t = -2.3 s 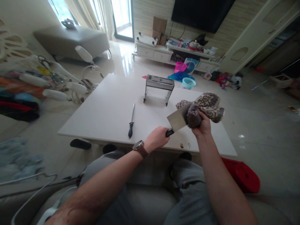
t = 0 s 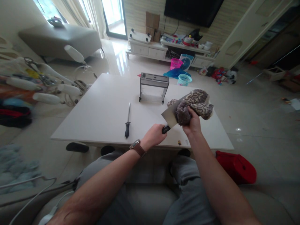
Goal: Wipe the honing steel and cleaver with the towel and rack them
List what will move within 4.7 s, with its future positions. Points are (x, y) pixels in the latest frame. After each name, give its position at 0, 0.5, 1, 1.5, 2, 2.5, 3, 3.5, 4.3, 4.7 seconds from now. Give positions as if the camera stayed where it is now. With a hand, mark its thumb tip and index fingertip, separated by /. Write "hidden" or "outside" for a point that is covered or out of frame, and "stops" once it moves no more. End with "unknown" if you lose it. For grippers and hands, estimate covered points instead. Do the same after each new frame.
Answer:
steel cleaver with black handle: (174, 114) (177, 107) (174, 115) (177, 108) (173, 114) (176, 111) stops
brown patterned towel: (192, 106) (174, 110) (192, 105) (175, 110) (185, 107) (176, 110) stops
right hand: (186, 107)/(188, 105) (168, 113)/(173, 111) (185, 107)/(188, 106) (169, 113)/(173, 111) (180, 109)/(183, 107) (171, 113)/(173, 112) stops

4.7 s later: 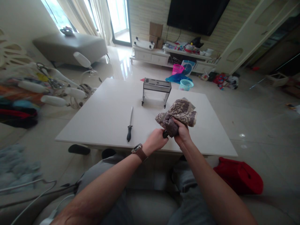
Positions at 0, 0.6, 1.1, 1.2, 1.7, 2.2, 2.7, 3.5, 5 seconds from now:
steel cleaver with black handle: (177, 116) (176, 116) (177, 116) (177, 117) (176, 121) (178, 113) (174, 115) (175, 109) (178, 111)
brown patterned towel: (177, 116) (177, 115) (177, 116) (177, 116) (198, 112) (175, 115) (190, 111) (179, 113) (175, 115)
left hand: (165, 138)/(168, 138) (165, 138)/(168, 138) (165, 138)/(168, 139) (165, 138)/(168, 139) (163, 140)/(166, 142) (165, 135)/(167, 136) (164, 134)/(165, 137) (162, 132)/(164, 134) (164, 135)/(167, 134)
right hand: (172, 118)/(175, 117) (172, 118)/(174, 117) (172, 118)/(174, 117) (172, 118)/(174, 117) (193, 111)/(193, 110) (171, 118)/(174, 116) (182, 115)/(186, 113) (172, 118)/(177, 115) (168, 120)/(172, 118)

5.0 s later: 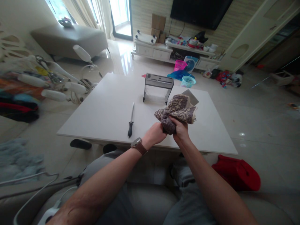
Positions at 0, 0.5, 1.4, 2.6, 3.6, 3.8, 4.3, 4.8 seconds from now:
steel cleaver with black handle: (180, 108) (180, 108) (180, 107) (176, 105) (175, 104) (172, 105) (179, 107) (172, 115)
brown patterned towel: (177, 112) (177, 112) (177, 111) (178, 109) (179, 109) (188, 107) (176, 111) (186, 109)
left hand: (165, 132)/(168, 130) (166, 132)/(169, 131) (165, 130)/(168, 131) (163, 127)/(165, 129) (163, 127)/(164, 128) (162, 126)/(162, 128) (164, 129)/(166, 130) (153, 129)/(155, 132)
right hand: (169, 116)/(174, 114) (169, 117)/(174, 114) (169, 117)/(173, 115) (171, 116)/(176, 114) (172, 115)/(177, 113) (179, 113)/(184, 111) (170, 115)/(175, 114) unknown

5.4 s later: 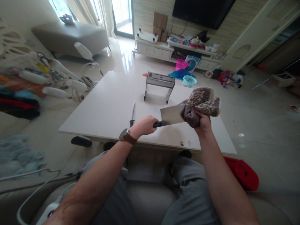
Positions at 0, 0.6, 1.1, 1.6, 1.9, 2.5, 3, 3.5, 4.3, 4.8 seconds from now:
steel cleaver with black handle: (173, 115) (172, 117) (172, 117) (172, 117) (174, 114) (180, 109) (180, 109) (179, 108) (159, 101) (162, 88)
brown patterned towel: (200, 106) (192, 109) (192, 109) (193, 109) (204, 106) (181, 109) (185, 108) (184, 107) (211, 108) (191, 106)
left hand: (153, 127)/(155, 129) (152, 128)/(153, 131) (152, 129)/(154, 131) (151, 128)/(153, 131) (154, 127)/(157, 130) (165, 128)/(168, 129) (165, 128)/(167, 129) (165, 127)/(167, 128) (159, 118)/(155, 118) (160, 116)/(153, 116)
right hand: (193, 109)/(196, 106) (186, 115)/(191, 111) (186, 115)/(191, 111) (186, 114)/(191, 110) (196, 106)/(197, 105) (175, 112)/(178, 111) (178, 112)/(181, 110) (177, 112)/(181, 110) (209, 105)/(208, 103) (193, 106)/(190, 105)

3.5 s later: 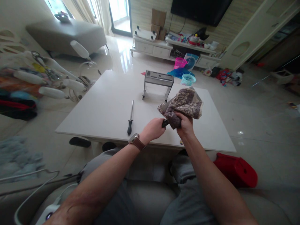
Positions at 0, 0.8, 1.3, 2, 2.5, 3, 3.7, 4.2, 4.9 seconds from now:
steel cleaver with black handle: (178, 107) (157, 100) (159, 87) (171, 95) (177, 97) (177, 98) (175, 96) (175, 104) (176, 97)
brown patterned towel: (182, 106) (209, 107) (189, 105) (192, 106) (188, 107) (182, 108) (178, 109) (191, 107) (179, 108)
left hand: (163, 126)/(166, 128) (157, 118)/(154, 117) (158, 116)/(150, 116) (168, 125)/(158, 124) (172, 127)/(161, 125) (168, 126)/(161, 127) (166, 126)/(162, 125) stops
right hand: (175, 111)/(180, 110) (208, 104)/(207, 102) (191, 105)/(189, 104) (195, 106)/(188, 105) (189, 108)/(185, 106) (173, 113)/(177, 110) (169, 114)/(174, 112) (181, 109)/(185, 106) (169, 115)/(174, 113)

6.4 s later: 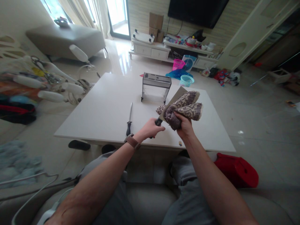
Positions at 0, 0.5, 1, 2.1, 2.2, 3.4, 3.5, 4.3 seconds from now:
steel cleaver with black handle: (173, 103) (174, 103) (174, 103) (174, 104) (174, 104) (173, 114) (170, 118) (166, 122)
brown patterned towel: (182, 109) (181, 109) (181, 109) (181, 110) (181, 110) (196, 107) (202, 107) (191, 106)
left hand: (164, 129)/(159, 129) (165, 130)/(159, 129) (165, 130)/(159, 130) (165, 130)/(159, 130) (165, 130)/(159, 130) (161, 131)/(154, 128) (158, 131)/(151, 128) (151, 131)/(145, 130)
right hand: (173, 113)/(176, 110) (173, 113)/(177, 110) (173, 113)/(176, 110) (173, 113)/(176, 111) (173, 113)/(176, 111) (187, 107)/(190, 105) (192, 106)/(195, 104) (183, 111)/(188, 107)

